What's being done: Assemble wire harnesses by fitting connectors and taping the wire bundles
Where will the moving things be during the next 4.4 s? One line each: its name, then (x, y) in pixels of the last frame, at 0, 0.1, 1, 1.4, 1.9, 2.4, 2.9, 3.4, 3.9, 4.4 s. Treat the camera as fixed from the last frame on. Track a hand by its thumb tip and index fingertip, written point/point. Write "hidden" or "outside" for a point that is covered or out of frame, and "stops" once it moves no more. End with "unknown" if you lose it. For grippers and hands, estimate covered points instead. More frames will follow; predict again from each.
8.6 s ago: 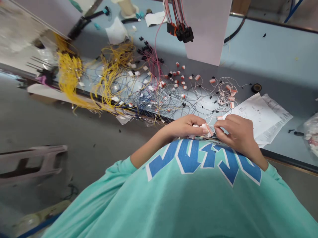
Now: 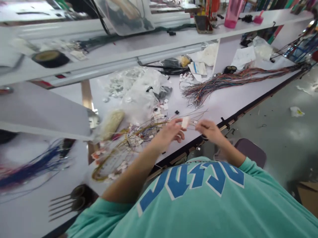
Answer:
white wire harness with pink-white connectors: (188, 124) (189, 132) (181, 136) (207, 136) (209, 144) (208, 146) (204, 143) stops
left hand: (180, 123)/(179, 123) (194, 122)/(189, 125) (160, 142)/(159, 139) (216, 127)/(215, 127) (214, 137)/(214, 140) (213, 136)/(210, 141) (210, 132)/(205, 128) (202, 127)/(204, 131) (204, 131)/(204, 135) (204, 134)/(204, 139)
right hand: (195, 127)/(199, 130) (187, 136)/(189, 139) (227, 108)/(219, 115) (210, 129)/(212, 136) (222, 131)/(215, 123) (222, 125)/(216, 124) (209, 132)/(203, 132) (210, 130)/(209, 126) (211, 135)/(208, 123) (211, 135)/(206, 131)

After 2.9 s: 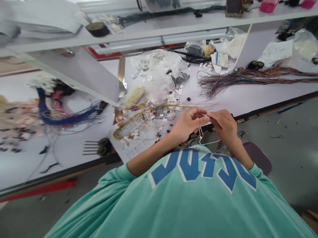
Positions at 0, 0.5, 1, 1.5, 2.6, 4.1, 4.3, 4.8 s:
left hand: (211, 120)/(208, 116) (204, 112)/(206, 118) (205, 118)/(206, 122) (205, 121)/(203, 125) (203, 122)/(205, 123) (202, 114)/(201, 118) stops
right hand: (209, 119)/(204, 117) (211, 118)/(212, 115) (212, 123)/(211, 110) (211, 123)/(208, 117) (212, 124)/(208, 128) stops

